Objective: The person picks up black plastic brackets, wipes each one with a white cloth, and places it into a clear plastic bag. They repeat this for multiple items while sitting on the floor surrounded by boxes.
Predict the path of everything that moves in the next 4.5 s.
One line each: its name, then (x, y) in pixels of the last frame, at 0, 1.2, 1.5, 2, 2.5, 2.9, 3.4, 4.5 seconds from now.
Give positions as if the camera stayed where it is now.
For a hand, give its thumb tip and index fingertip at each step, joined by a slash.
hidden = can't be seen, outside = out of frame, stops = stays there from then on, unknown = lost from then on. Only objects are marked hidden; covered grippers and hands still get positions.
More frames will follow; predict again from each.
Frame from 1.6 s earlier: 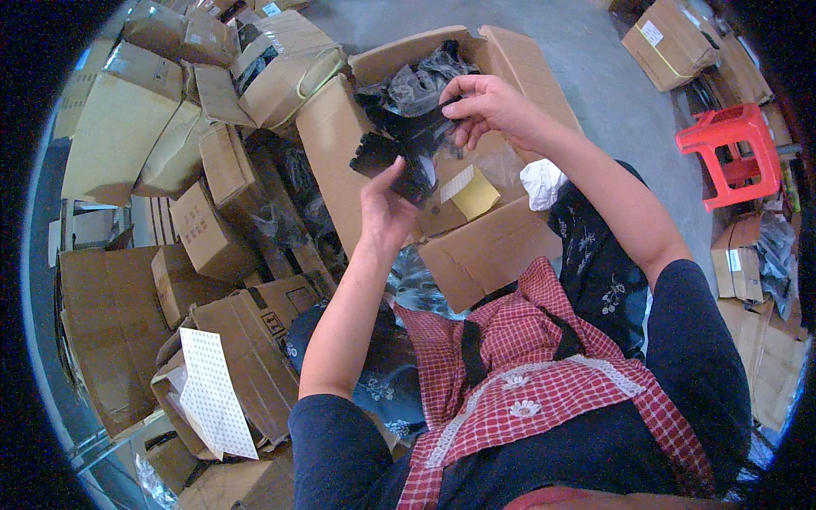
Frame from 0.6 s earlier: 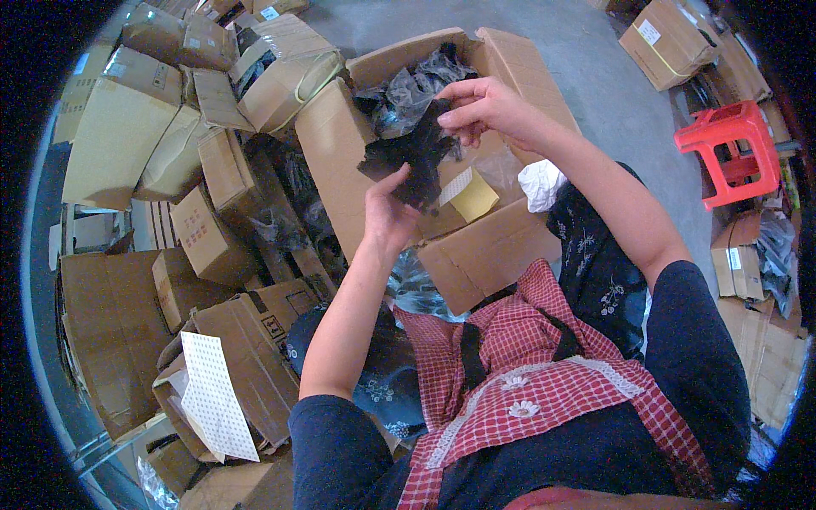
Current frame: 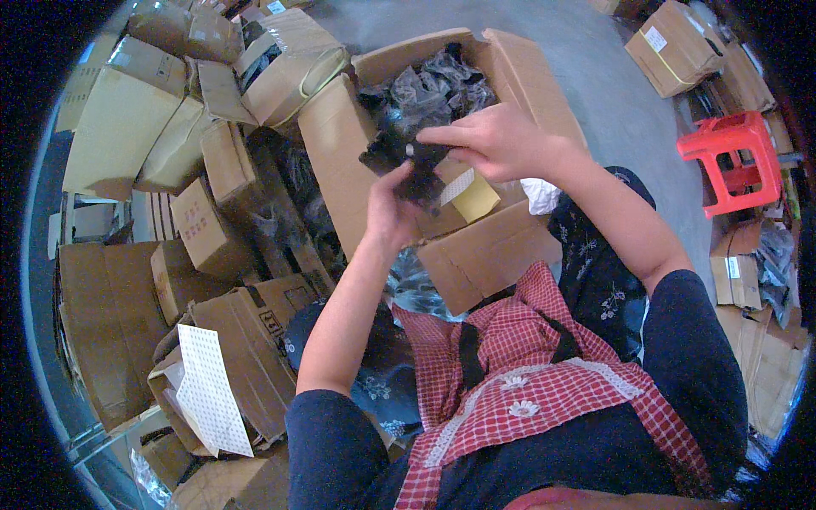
stack of black plastic brackets: (408, 159) (412, 161) (409, 160) (413, 155) (399, 170) (408, 200) (414, 175) (434, 152)
left hand: (407, 163)/(421, 155) (416, 159)/(418, 148) (412, 158)/(422, 149) (404, 150)/(422, 148) (373, 146)/(408, 154) (403, 172)/(430, 186) (394, 161)/(425, 168) (442, 164)/(428, 137)
right hand: (460, 155)/(439, 141) (450, 168)/(455, 152) (439, 195)/(438, 164) (441, 164)/(445, 162) (461, 188)/(436, 161) (478, 215)/(438, 200) (467, 195)/(447, 179) (447, 117)/(458, 140)

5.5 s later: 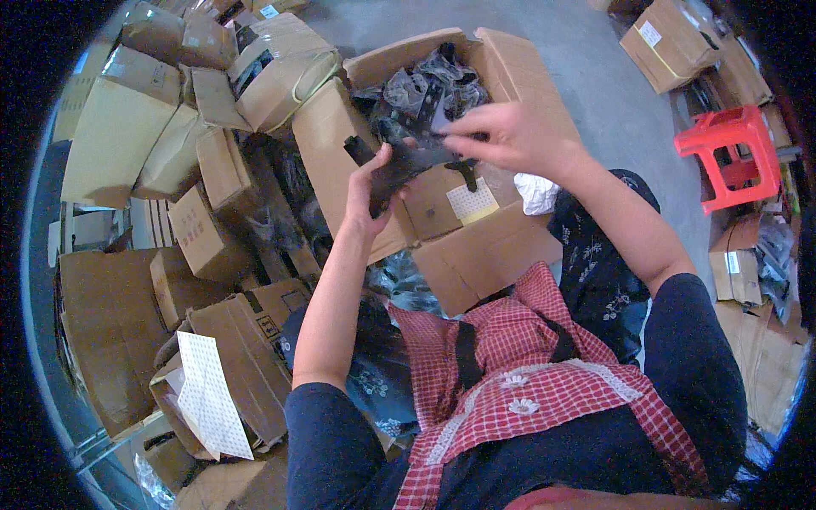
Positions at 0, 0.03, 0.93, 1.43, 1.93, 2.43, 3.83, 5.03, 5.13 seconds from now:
stack of black plastic brackets: (408, 158) (405, 159) (402, 154) (406, 157) (413, 168) (399, 170) (439, 204) (358, 154) (352, 155)
single black plastic bracket: (465, 171) (465, 171) (465, 171) (465, 171) (465, 171) (465, 171) (465, 171) (437, 130) (411, 130)
left hand: (385, 144)/(408, 146) (384, 144)/(407, 147) (356, 135)/(408, 144) (345, 136)/(424, 154) (386, 142)/(424, 146) (374, 144)/(406, 146) (421, 163)/(455, 178) (356, 173)/(371, 137) (350, 171)/(364, 137)
right hand: (456, 146)/(452, 132) (455, 154)/(452, 139) (446, 136)/(442, 131) (451, 136)/(448, 135) (437, 144)/(436, 137) (437, 164)/(438, 150) (451, 128)/(428, 109) (460, 121)/(459, 117) (456, 110)/(456, 107)

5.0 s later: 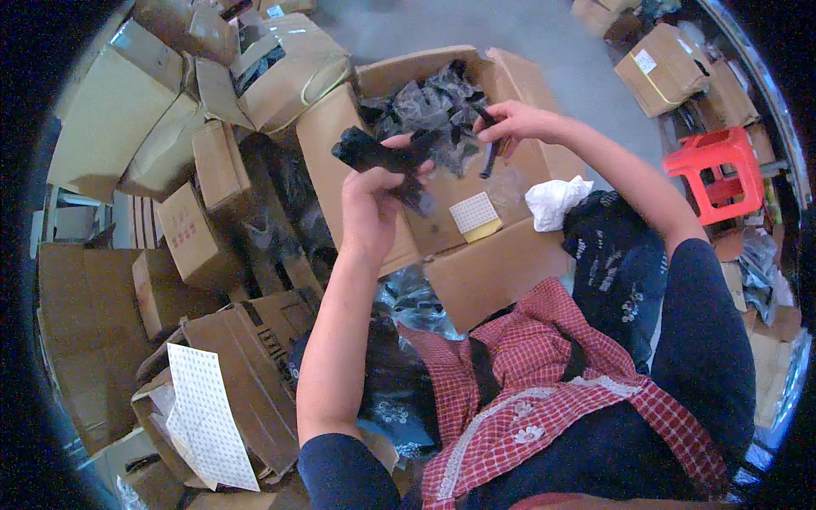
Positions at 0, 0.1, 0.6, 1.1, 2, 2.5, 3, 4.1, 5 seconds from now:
stack of black plastic brackets: (393, 158) (386, 159) (398, 154) (435, 148) (457, 156) (455, 166) (470, 181) (476, 196) (564, 56)
single black plastic bracket: (492, 140) (496, 131) (490, 148) (513, 161) hidden hidden hidden hidden hidden
left hand: (392, 178)/(406, 143) (385, 175)/(397, 141) (405, 170)/(412, 142) (422, 156)/(439, 133) (444, 167)/(455, 132) (457, 172)/(463, 145) (473, 202)/(470, 139) (475, 202)/(480, 158) (524, 188)/(518, 182)
right hand: (483, 138)/(479, 134) (489, 126)/(484, 123) (486, 158)/(486, 153) (502, 178)/(489, 154) (487, 132)/(477, 130) (470, 137)/(480, 112) (470, 175)/(464, 135) (500, 192)/(492, 187) (579, 67)/(566, 67)

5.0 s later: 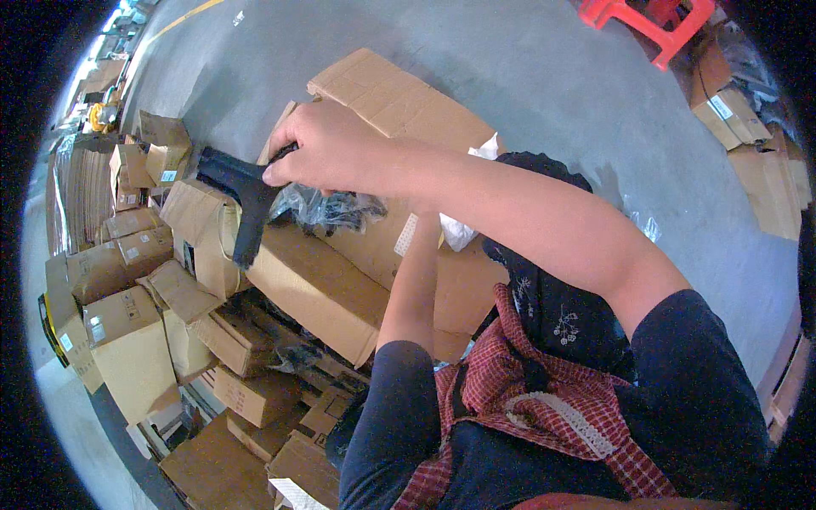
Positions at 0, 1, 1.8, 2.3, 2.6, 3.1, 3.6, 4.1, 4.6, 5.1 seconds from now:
stack of black plastic brackets: (251, 189) (255, 235) (246, 245) (267, 237) (278, 303) (271, 270) (273, 246) (283, 294) (293, 296) (293, 293)
clear plastic bag: hidden (297, 289) (279, 313) (322, 323) (325, 318) (320, 305) (319, 308) (311, 330) (314, 344) (318, 341)
left hand: (441, 177)/(434, 173) (284, 318)/(288, 314) (253, 327)/(256, 313) (268, 306)/(276, 301) (262, 297)/(271, 287) (329, 307)/(305, 303) (300, 309)/(307, 306) (281, 314)/(291, 307) (270, 327)/(276, 316) (278, 326)/(281, 314)
right hand: (269, 178)/(274, 172) (273, 221)/(282, 232) (271, 244)/(272, 240) (295, 234)/(293, 231) (295, 294)/(297, 293) (284, 264)/(295, 266) (292, 243)/(297, 233) (297, 280)/(287, 265) (310, 290)/(310, 280) (308, 285)/(307, 277)

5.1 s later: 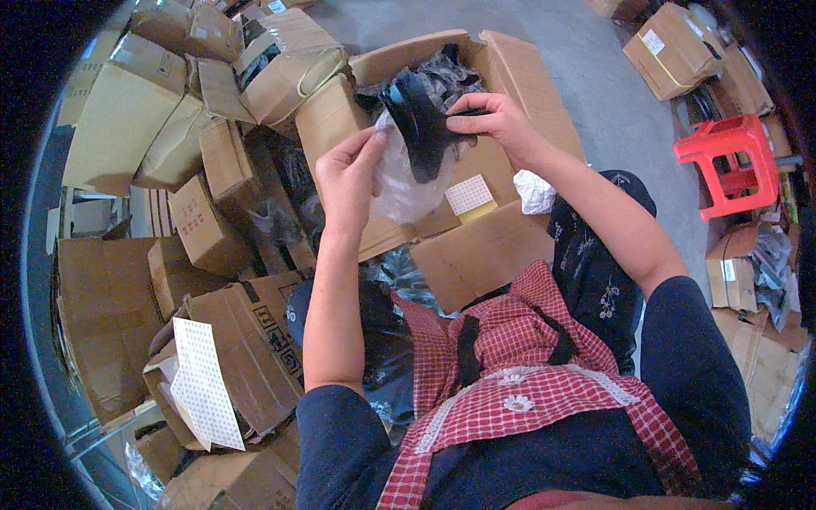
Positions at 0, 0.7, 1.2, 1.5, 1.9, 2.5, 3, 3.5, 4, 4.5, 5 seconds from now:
stack of black plastic brackets: (421, 122) (432, 133) (430, 109) (426, 152) (443, 164) (567, 149) (631, 148) (611, 259) (593, 263) hidden hidden
clear plastic bag: (408, 178) (398, 128) (423, 114) (422, 152) (441, 170) (566, 150) (629, 146) (612, 259) (593, 263) hidden hidden
left hand: (380, 135)/(383, 132) (430, 153)/(429, 136) (451, 164)/(452, 145) (420, 153)/(430, 145) (408, 160)/(419, 159) (406, 150)/(416, 142) (396, 174)/(399, 166) (404, 197)/(405, 191) (416, 201)/(419, 197) (428, 215)/(431, 208) (437, 237)/(431, 206)
right hand: (450, 125)/(446, 122) (458, 129)/(459, 126) (456, 111)/(452, 106) (441, 152)/(433, 142) (458, 161)/(454, 161) (469, 129)/(465, 110) (635, 170)/(633, 162) (604, 266)/(602, 263) (587, 281)/(588, 275) (610, 215)/(607, 212) (471, 146)/(470, 143)

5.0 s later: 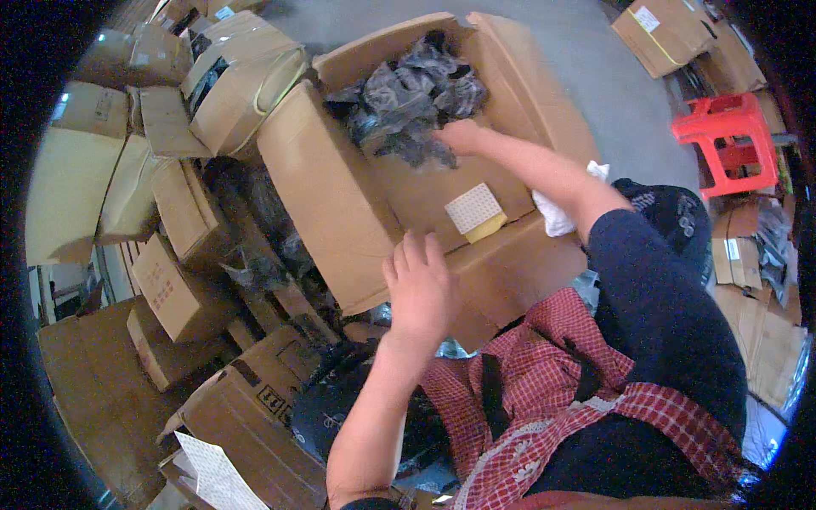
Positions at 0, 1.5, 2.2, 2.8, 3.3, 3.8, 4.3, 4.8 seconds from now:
clear plastic bag: (427, 144) (466, 123) (464, 170) (450, 151) (410, 110) (424, 148) (437, 188) (450, 227)
stack of black plastic brackets: (427, 144) (469, 129) (479, 170) (494, 49) (474, 84) (436, 167) (451, 148) (479, 141)
left hand: (440, 278)/(428, 242) (447, 209)/(417, 192) (404, 167)/(409, 165) (409, 178)/(394, 185) (386, 117)/(410, 107) (456, 174)/(453, 152) (407, 145)/(448, 130) (430, 170)/(433, 161)
right hand: (452, 148)/(450, 144) (501, 116)/(486, 118) (484, 139)/(479, 137) (520, 57)/(510, 46) (498, 96)/(480, 94) (461, 160)/(463, 147) (443, 197)/(438, 146) (483, 132)/(471, 145)

